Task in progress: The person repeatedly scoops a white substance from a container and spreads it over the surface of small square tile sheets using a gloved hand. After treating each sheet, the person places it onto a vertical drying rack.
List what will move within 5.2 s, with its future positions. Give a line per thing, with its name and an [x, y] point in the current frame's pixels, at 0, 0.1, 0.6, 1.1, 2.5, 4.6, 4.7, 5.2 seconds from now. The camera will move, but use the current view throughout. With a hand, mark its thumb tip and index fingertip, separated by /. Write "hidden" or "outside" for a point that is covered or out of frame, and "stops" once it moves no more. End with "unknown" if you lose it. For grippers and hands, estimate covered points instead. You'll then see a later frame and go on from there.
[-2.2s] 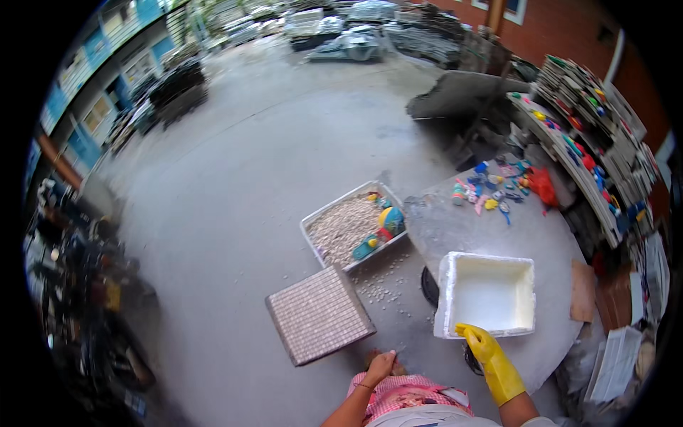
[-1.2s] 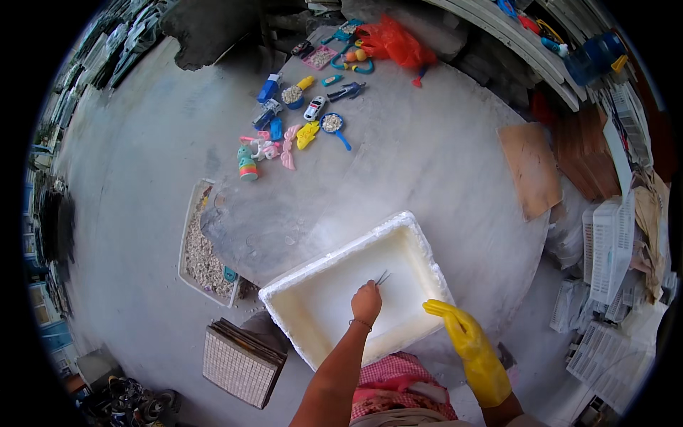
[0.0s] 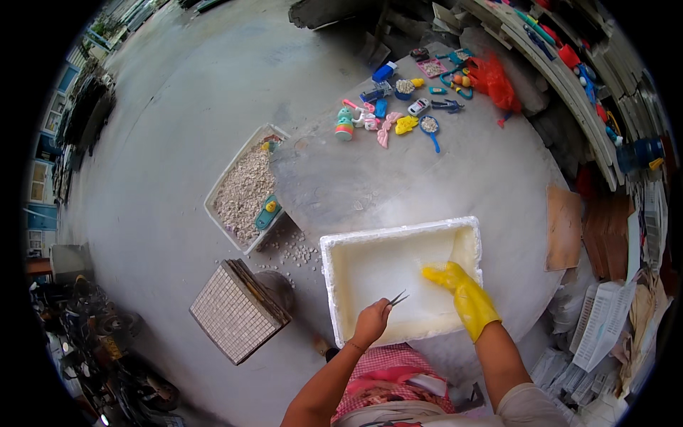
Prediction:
metal tweezers: [397, 300] [386, 313] [305, 354] [275, 366] hidden [266, 381] stops
white mesh sheet: [411, 283] [409, 278] [378, 329] [185, 349] [229, 323] [235, 316] stops
left hand: [390, 307]/[386, 308] [380, 320]/[377, 322] [304, 360]/[304, 359] [276, 371]/[279, 371] [275, 390]/[281, 391] [266, 385]/[272, 385] stops
right hand: [429, 270]/[424, 268] [428, 269]/[424, 268] [376, 340]/[382, 321] [167, 366]/[171, 353] [222, 310]/[225, 307] [228, 310]/[232, 305] [227, 310]/[231, 306] [229, 308]/[235, 300]

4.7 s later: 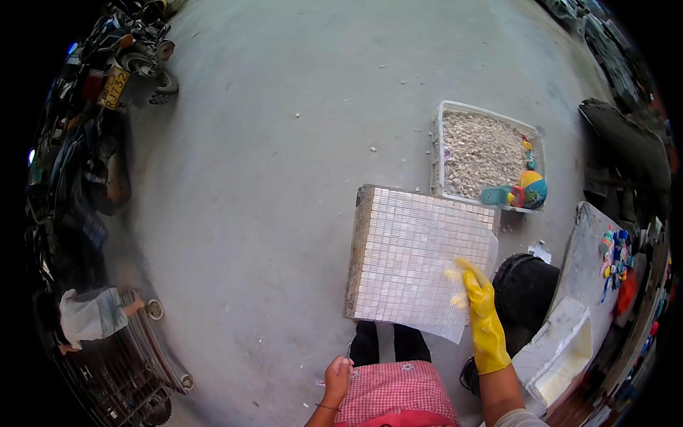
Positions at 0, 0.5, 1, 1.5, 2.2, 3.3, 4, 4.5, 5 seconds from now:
metal tweezers: [347, 354] [345, 354] [351, 353] [349, 353] [340, 357] [311, 357] [316, 349] [324, 345] [319, 350]
left hand: [346, 359]/[353, 365] [344, 360]/[351, 365] [349, 357]/[355, 365] [348, 357]/[353, 364] [338, 362]/[345, 368] [311, 363]/[318, 368] [315, 355]/[320, 361] [321, 351]/[327, 357] [329, 350]/[334, 352]
right hand: [470, 273]/[459, 264] [485, 277]/[479, 267] [436, 282]/[449, 252] [481, 247]/[497, 224] [453, 221]/[474, 202] [390, 262]/[392, 235] [463, 299]/[474, 281] [444, 265]/[453, 241] [394, 252]/[395, 225]

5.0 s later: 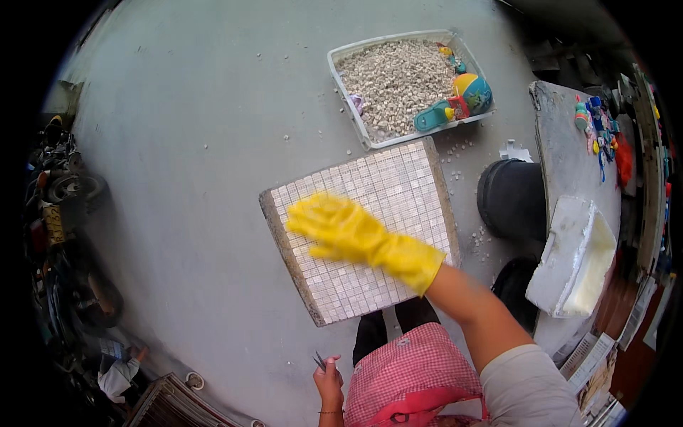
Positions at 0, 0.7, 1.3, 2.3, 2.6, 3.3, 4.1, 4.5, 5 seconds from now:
metal tweezers: [320, 363] [305, 330] [308, 330] [318, 327] [315, 328] [317, 366] [314, 358] [303, 348] [317, 332]
left hand: [329, 359]/[336, 357] [312, 323]/[313, 316] [317, 324]/[317, 318] [323, 319]/[327, 312] [321, 321]/[325, 313] [319, 357]/[323, 349] [319, 351]/[323, 344] [309, 337]/[309, 329] [323, 325]/[316, 316]
right hand: [323, 248]/[305, 222] [325, 198]/[314, 167] [313, 208]/[298, 177] [329, 290]/[312, 263] [273, 190]/[262, 160] [352, 284]/[346, 254] [414, 267]/[417, 243] [282, 304]/[263, 288] [326, 270]/[317, 239]

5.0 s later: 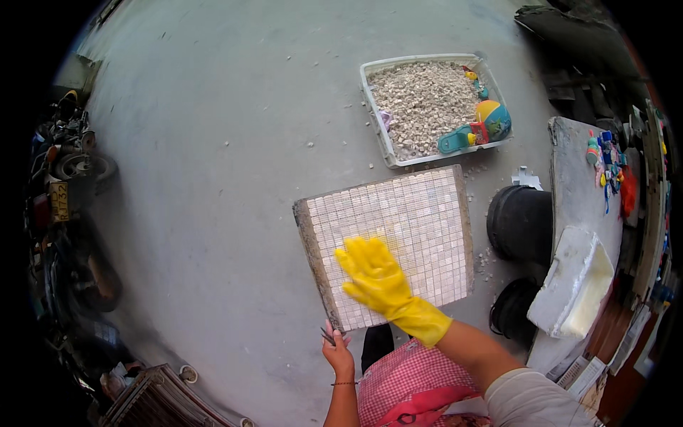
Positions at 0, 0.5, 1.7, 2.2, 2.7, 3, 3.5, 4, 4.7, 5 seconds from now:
metal tweezers: [329, 337] [326, 338] [318, 343] [286, 354] [286, 335] [270, 325] [315, 293] [312, 293] [309, 312] [332, 319]
white mesh sheet: [388, 246] [388, 246] [388, 246] [388, 246] [388, 246] [388, 246] [388, 246] [391, 249] [401, 260] [416, 269]
square board of mosaic tiles: [386, 246] [386, 246] [386, 246] [386, 246] [386, 246] [386, 246] [386, 246] [387, 249] [396, 261] [409, 268]
left hand: [336, 331]/[329, 322] [333, 331]/[326, 323] [323, 337]/[323, 327] [292, 342]/[293, 334] [294, 324]/[299, 317] [279, 314]/[282, 306] [319, 291]/[315, 284] [317, 289]/[313, 289] [325, 305]/[331, 293] [361, 324]/[360, 302]
right hand: [352, 281]/[348, 251] [397, 199]/[402, 166] [326, 299]/[310, 278] [344, 308]/[334, 287] [341, 207]/[344, 179] [332, 319]/[319, 297] [458, 271]/[458, 248] [487, 247]/[484, 227] [513, 238]/[504, 221] [537, 233]/[526, 218]

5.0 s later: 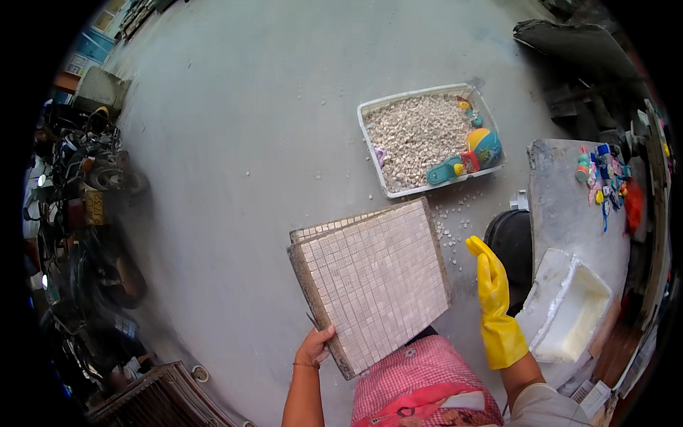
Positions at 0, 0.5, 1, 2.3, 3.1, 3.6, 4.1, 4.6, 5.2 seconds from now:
metal tweezers: [314, 321] [285, 377] hidden hidden hidden hidden hidden outside hidden
white mesh sheet: [374, 284] [356, 340] outside outside outside outside outside outside hidden
square board of mosaic tiles: [371, 284] [352, 337] outside outside outside outside outside outside hidden
left hand: [334, 327]/[340, 311] [308, 382]/[315, 358] outside outside outside outside outside outside/[138, 424] [208, 384]/[214, 391]
right hand: [487, 258]/[479, 244] [554, 301]/[549, 281] [399, 377]/[393, 357] [120, 332]/[121, 329] [119, 327]/[121, 324] [126, 318]/[129, 315] [135, 320]/[138, 316] [185, 365]/[189, 363] [369, 418]/[372, 414]

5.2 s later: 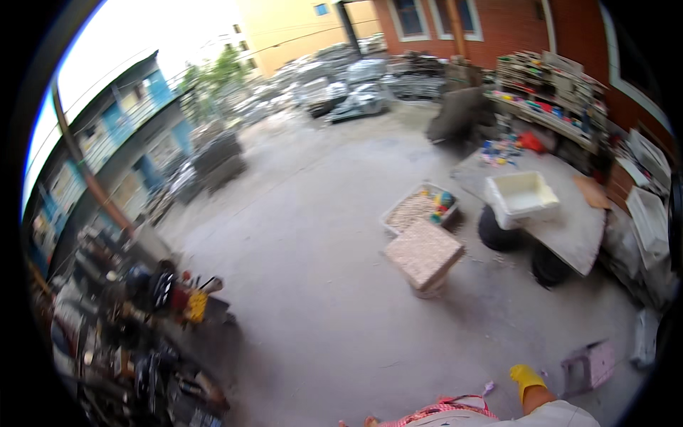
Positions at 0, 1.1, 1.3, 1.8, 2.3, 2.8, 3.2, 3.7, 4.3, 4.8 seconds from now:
metal tweezers: hidden [481, 227] [520, 196] [539, 200] [545, 200] [539, 200] [541, 200] [543, 203] [544, 201] [540, 193]
left hand: [350, 408]/[358, 412] [483, 228]/[486, 233] [518, 198]/[518, 204] [537, 201]/[534, 203] [542, 200]/[541, 202] [537, 199]/[537, 202] [538, 200]/[537, 202] [540, 203]/[540, 204] [541, 200]/[540, 203] [538, 194]/[536, 196]
right hand: [517, 372]/[518, 369] [563, 263]/[560, 262] [570, 232]/[567, 231] [576, 171]/[571, 170] [573, 167]/[568, 167] [569, 166]/[564, 167] stops

